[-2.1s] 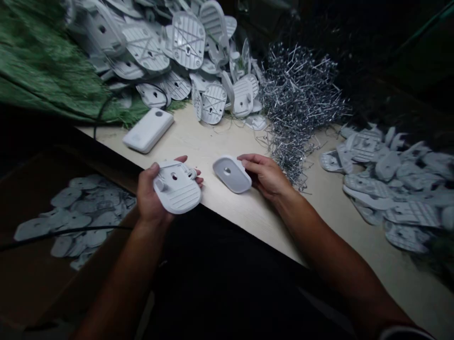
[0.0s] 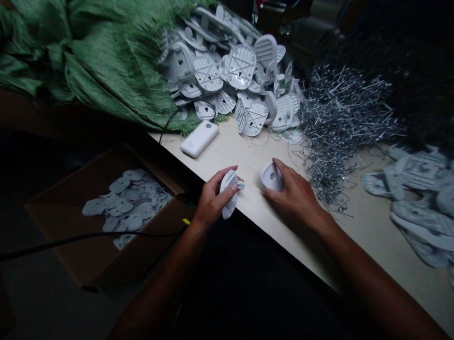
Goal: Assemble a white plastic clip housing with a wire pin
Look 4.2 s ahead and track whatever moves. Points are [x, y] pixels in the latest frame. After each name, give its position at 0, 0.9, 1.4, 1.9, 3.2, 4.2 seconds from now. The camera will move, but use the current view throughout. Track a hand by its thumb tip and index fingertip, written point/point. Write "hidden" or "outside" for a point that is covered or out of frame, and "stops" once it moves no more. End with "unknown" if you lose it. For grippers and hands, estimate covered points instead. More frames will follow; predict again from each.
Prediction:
white ribbed plastic clip base half: [229, 194] [242, 207] [240, 207] [241, 209] [236, 210] [242, 210]
left hand: [240, 184]/[238, 168] [259, 221]/[264, 192] [257, 221]/[260, 192] [255, 224]/[261, 195] [253, 225]/[258, 196] [252, 223]/[260, 194]
right hand: [266, 190]/[273, 158] [258, 201]/[249, 198] [256, 197]/[248, 196] [255, 206]/[250, 202] [251, 203]/[247, 199] [253, 206]/[250, 203]

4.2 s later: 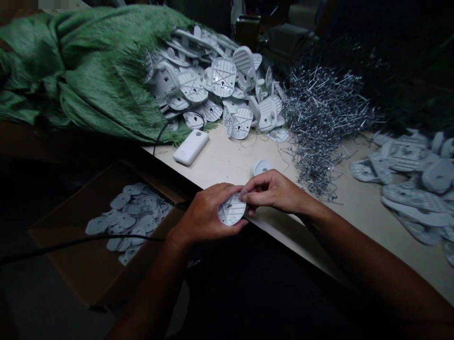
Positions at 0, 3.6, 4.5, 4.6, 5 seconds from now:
white ribbed plastic clip base half: [232, 209] [193, 179] [218, 179] stops
white plastic clip cover half: [262, 168] hidden [257, 174] [254, 177] [247, 174]
left hand: [244, 221]/[249, 192] [180, 158]/[212, 154] [207, 158]/[226, 159] [208, 159]/[226, 159] [211, 163]/[225, 159]

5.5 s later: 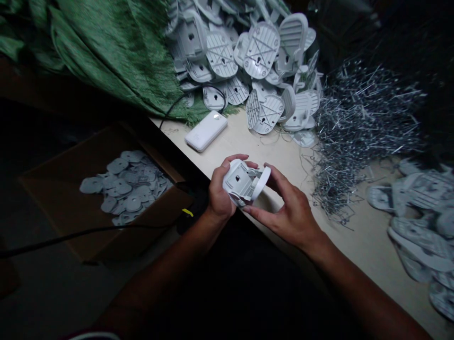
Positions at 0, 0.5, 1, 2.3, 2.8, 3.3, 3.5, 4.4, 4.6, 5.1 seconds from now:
white ribbed plastic clip base half: [238, 181] [239, 186] [244, 183] [251, 165] [263, 171] stops
white plastic clip cover half: [260, 184] [263, 191] [265, 187] [257, 154] [265, 159] stops
bent metal wire pin: hidden hidden hidden hidden hidden [395, 171] [404, 179] [394, 177] [396, 175] [401, 171]
left hand: [228, 161]/[245, 158] [228, 169]/[244, 162] [233, 167]/[246, 159] [247, 167]/[243, 151] [258, 173]/[247, 151] [246, 169]/[244, 162] stops
right hand: [246, 210]/[262, 163] [246, 215]/[262, 169] [244, 214]/[258, 165] [342, 179]/[341, 165] [380, 186]/[381, 184] [406, 165]/[401, 170] [413, 163]/[409, 172] [385, 171]/[399, 172] unknown

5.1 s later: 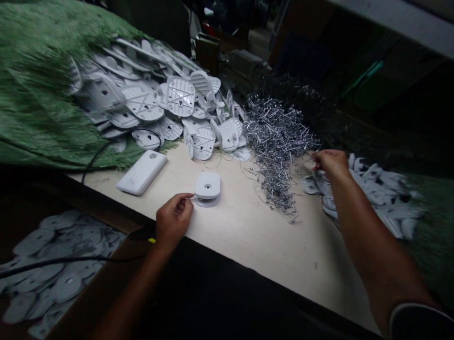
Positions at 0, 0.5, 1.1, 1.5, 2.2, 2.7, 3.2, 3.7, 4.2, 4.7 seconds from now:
bent metal wire pin: [310, 162] [303, 168] [309, 163] [307, 164] [309, 167] [230, 207] [215, 216] [211, 220] [205, 216] [205, 216]
left hand: [189, 202]/[192, 197] [189, 202]/[191, 197] [190, 202]/[193, 198] [190, 202]/[193, 198] [190, 201]/[192, 197] [217, 221]/[217, 214] [221, 228]/[223, 231] [205, 219]/[203, 224] [202, 218]/[200, 223] [200, 217]/[198, 222]
right hand: [306, 158]/[308, 158] [304, 163]/[309, 162] [301, 159]/[308, 158] [300, 162]/[305, 159] [310, 159]/[314, 161] [224, 201]/[227, 202] [211, 210]/[213, 217] [223, 201]/[227, 208] [207, 213]/[209, 216] [205, 214]/[209, 216]

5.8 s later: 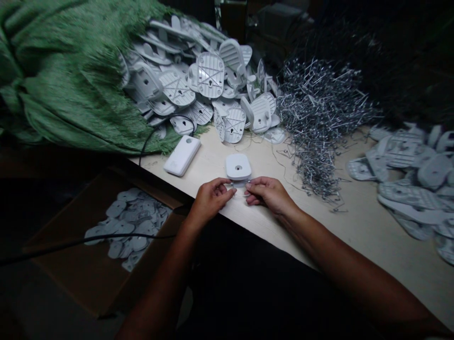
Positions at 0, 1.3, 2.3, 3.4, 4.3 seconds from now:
white ribbed plastic clip base half: [238, 178] [241, 183] [241, 182] [241, 182] [221, 181]
white plastic clip cover half: [238, 166] [242, 173] [244, 178] [245, 176] [225, 188]
left hand: [238, 189]/[234, 184] [234, 189]/[238, 175] [233, 187]/[238, 176] [228, 192]/[227, 180] [229, 205]/[220, 190]
right hand: [243, 185]/[248, 185] [252, 188]/[257, 182] [253, 185]/[249, 174] [256, 181]/[254, 177] [233, 205]/[231, 192]

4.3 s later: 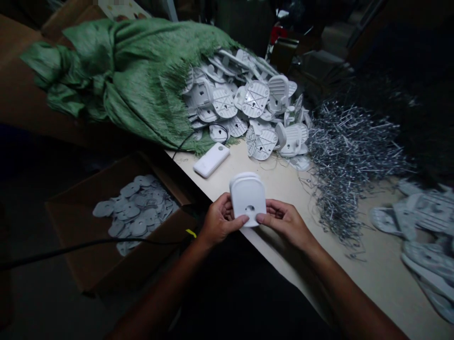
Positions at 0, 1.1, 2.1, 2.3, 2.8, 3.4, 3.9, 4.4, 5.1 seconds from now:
left hand: [250, 218]/[241, 201] [191, 209]/[202, 199] [236, 185]/[236, 191] [238, 188]/[236, 193] [236, 185]/[235, 191] [223, 160]/[213, 138] [225, 155]/[216, 137] [225, 156]/[216, 139] [224, 157]/[212, 132]
right hand: [255, 219]/[252, 206] [250, 206]/[256, 198] [244, 193]/[239, 182] [244, 194]/[239, 182] [244, 193]/[239, 182] stops

